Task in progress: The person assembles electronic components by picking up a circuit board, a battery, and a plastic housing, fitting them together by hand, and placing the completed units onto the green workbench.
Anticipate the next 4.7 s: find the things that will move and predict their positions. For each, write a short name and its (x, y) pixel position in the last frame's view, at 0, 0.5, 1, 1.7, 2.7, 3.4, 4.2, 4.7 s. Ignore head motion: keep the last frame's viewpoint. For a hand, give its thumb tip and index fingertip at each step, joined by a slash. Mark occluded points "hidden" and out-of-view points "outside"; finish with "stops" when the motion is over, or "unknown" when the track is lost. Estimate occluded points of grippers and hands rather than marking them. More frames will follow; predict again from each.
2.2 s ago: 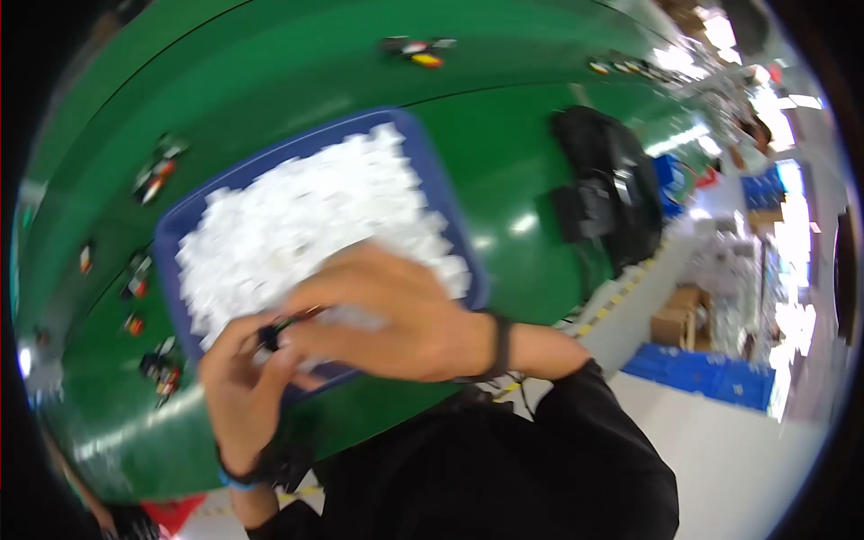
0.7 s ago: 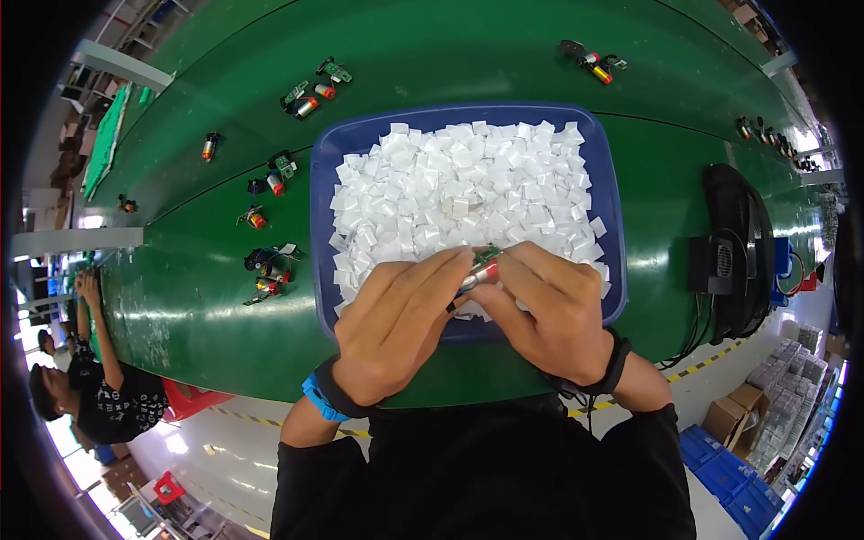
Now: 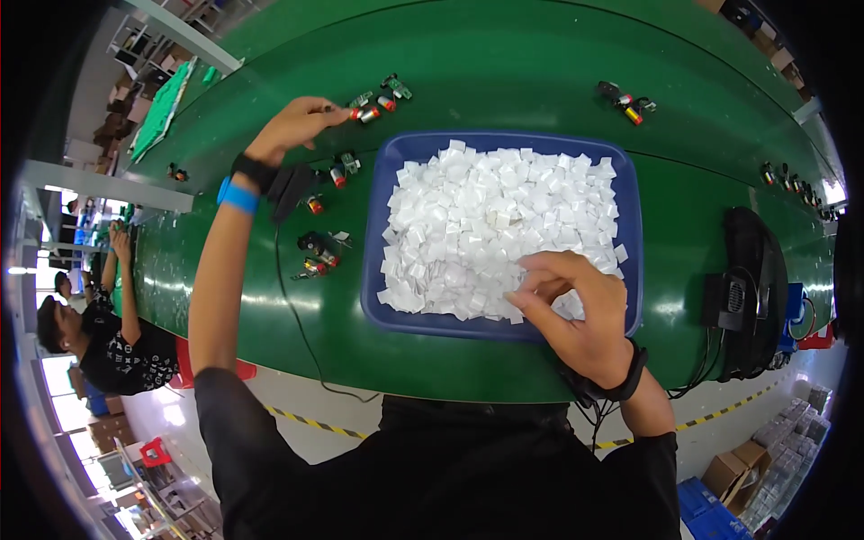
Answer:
battery and circuit board assembly: (365, 109) (363, 111) (510, 259) (504, 251) (499, 275) (499, 259) (515, 273) (514, 277)
left hand: (350, 116)/(344, 121) (359, 108)/(355, 94) (493, 289)/(499, 272) (495, 290)/(496, 263) (491, 287)/(502, 263) (499, 288)/(504, 255) (493, 304)/(500, 259) (492, 304)/(503, 257)
right hand: (519, 298)/(527, 265) (520, 286)/(521, 262) (531, 283)/(530, 257) (528, 272)/(531, 257) (521, 309)/(525, 296) (532, 286)/(542, 261) (521, 307)/(526, 277) (526, 307)/(523, 290)

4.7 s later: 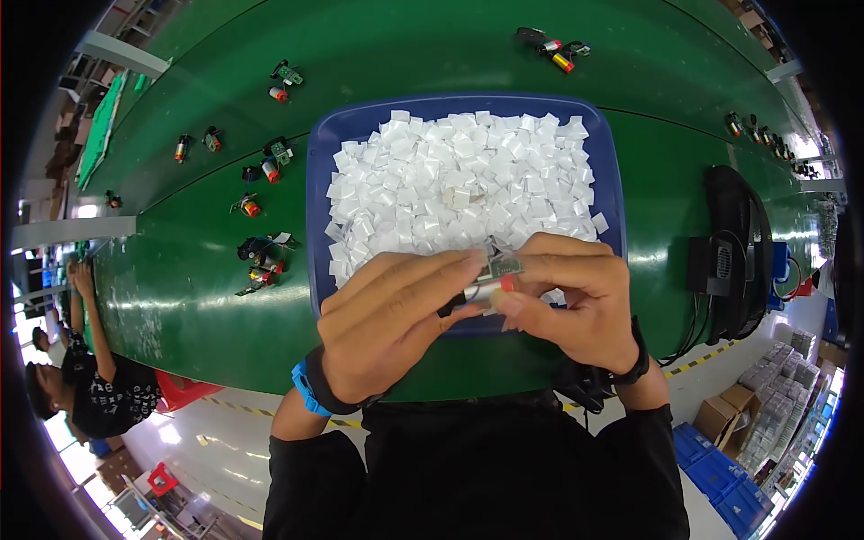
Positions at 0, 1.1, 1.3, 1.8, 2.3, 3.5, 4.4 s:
battery and circuit board assembly: (486, 281) (336, 68) (301, 80) stops
battery and circuit board assembly: (282, 82) (282, 82) (282, 82) (380, 199) (472, 244) (465, 274) (441, 280)
left hand: (461, 303)/(469, 253) (380, 61)/(367, 65) (287, 52)/(267, 39) (377, 195)/(374, 142) (441, 265)/(452, 254) (444, 278)/(444, 264) (461, 300)/(465, 262)
right hand: (502, 303)/(496, 283) (509, 272)/(510, 207) (501, 266)/(496, 221) (498, 275)/(491, 237) (509, 266)/(503, 243) (491, 287)/(487, 250) (500, 293)/(483, 282)

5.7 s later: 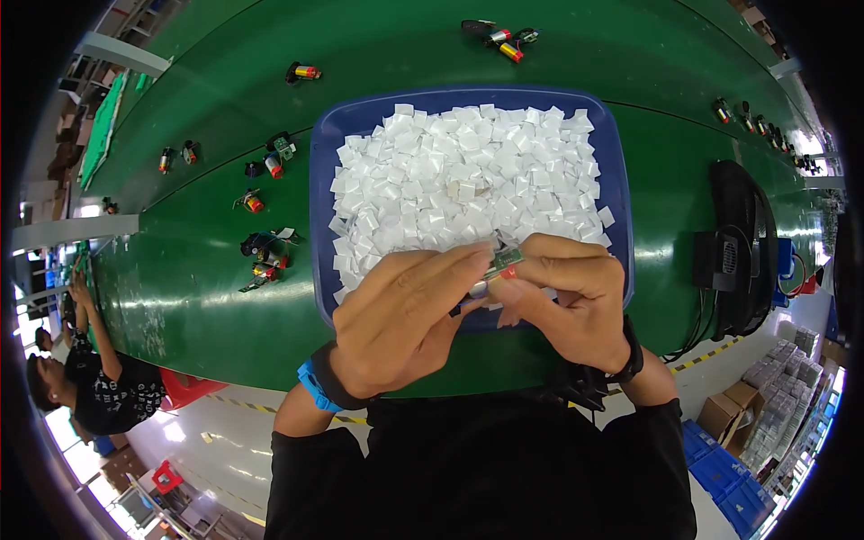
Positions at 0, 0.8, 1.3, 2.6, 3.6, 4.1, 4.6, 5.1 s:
battery and circuit board assembly: (495, 267) (394, 121) hidden (289, 85) stops
battery and circuit board assembly: (486, 32) (486, 32) (472, 35) (477, 237) (472, 231) (480, 241) (482, 284) (504, 260)
left hand: (460, 288)/(480, 250) (404, 130)/(395, 118) (447, 31)/(455, 7) (455, 258)/(469, 234) (468, 266)/(462, 226) (469, 280)/(462, 226) (472, 301)/(476, 278) (474, 275)/(477, 258)
right hand: (497, 290)/(485, 278) (498, 282)/(473, 261) (495, 271)/(478, 266) (509, 274)/(506, 246) (513, 258)/(518, 246) (522, 235)/(521, 199) (514, 288)/(513, 269) (503, 284)/(517, 245)

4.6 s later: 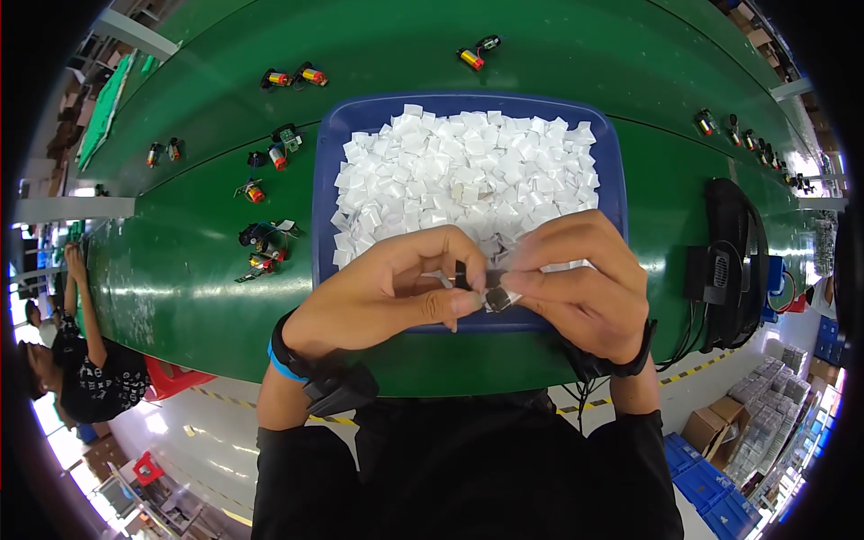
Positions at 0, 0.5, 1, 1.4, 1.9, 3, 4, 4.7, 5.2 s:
battery and circuit board assembly: (487, 283) (511, 261) (511, 265) (543, 227) (651, 210) (662, 214) stops
battery and circuit board assembly: (475, 54) (475, 54) (475, 54) (475, 54) (460, 52) (483, 191) (481, 231) (496, 254) (475, 258)
left hand: (476, 300)/(479, 278) (479, 275)/(481, 259) (494, 283)/(502, 256) (494, 293)/(501, 250) (456, 54)/(433, 41) (454, 240)/(448, 198) (459, 268)/(461, 235) (471, 279)/(478, 247) (471, 285)/(475, 248)
right hand: (516, 290)/(518, 270) (505, 286)/(522, 248) (508, 273)/(523, 247) (556, 235)/(581, 169) (653, 201)/(664, 168) (492, 237)/(499, 217) (540, 241)/(548, 213) (517, 275)/(522, 241) (513, 276)/(505, 258)

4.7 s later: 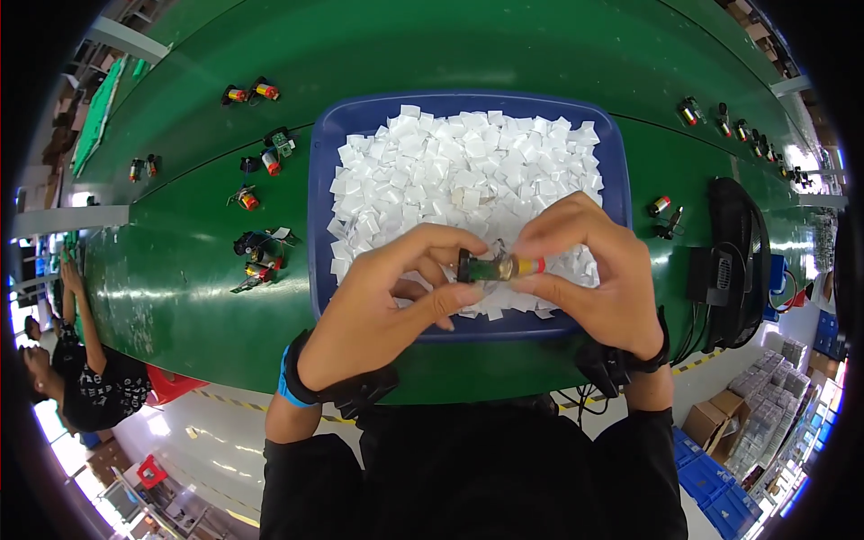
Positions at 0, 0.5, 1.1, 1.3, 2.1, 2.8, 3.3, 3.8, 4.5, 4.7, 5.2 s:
battery and circuit board assembly: (497, 267) (473, 272) (494, 269) (499, 273) (486, 279) (458, 257) (446, 252) (450, 249) (253, 113) stops
battery and circuit board assembly: (246, 197) (246, 197) (246, 197) (246, 197) (246, 197) (246, 197) (246, 197) (246, 197) (242, 203) (296, 226) (509, 270)
left hand: (470, 290)/(477, 256) (470, 295)/(474, 256) (472, 292)/(470, 240) (469, 298)/(473, 246) (463, 289)/(474, 252) (453, 279)/(448, 227) (447, 267)/(442, 222) (444, 231)/(443, 208) (233, 193)/(226, 195) (271, 214)/(267, 216) (443, 243)/(461, 237)
right hand: (519, 285)/(523, 251) (515, 286)/(506, 270) (507, 299)/(520, 267) (508, 296)/(515, 266) (512, 312)/(534, 267) (498, 309)/(490, 255) (499, 302)/(483, 240) (499, 298)/(496, 252) (502, 293)/(495, 267) (489, 318)/(485, 288) (510, 301)/(528, 265)

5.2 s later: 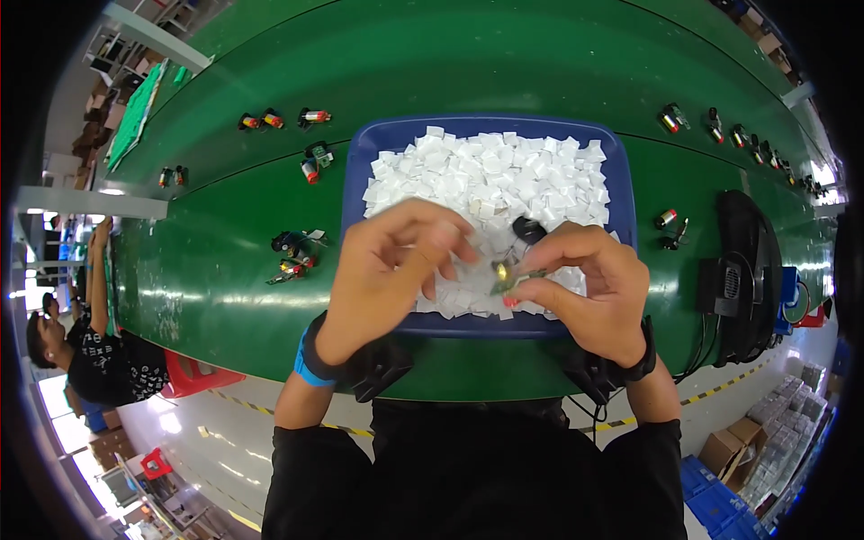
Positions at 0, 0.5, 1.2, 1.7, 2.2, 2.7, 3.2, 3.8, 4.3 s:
battery and circuit board assembly: (514, 263) (499, 302) (494, 285) (496, 285) (493, 286) (499, 263) (500, 260) (492, 287) (491, 271)
left hand: (459, 237)/(475, 237) (447, 283)/(475, 268) (476, 317)/(463, 265) (477, 316)/(473, 266) (478, 316)/(475, 268) (469, 283)/(478, 236) (471, 283)/(477, 233) (467, 301)/(473, 273) (474, 292)/(478, 260)
right hand: (516, 293)/(531, 259) (533, 311)/(548, 279) (512, 310)/(536, 262) (513, 301)/(522, 257) (514, 309)/(521, 262) (511, 288)/(524, 258) (512, 293)/(532, 260) (518, 306)/(535, 296) (517, 297)/(533, 297)

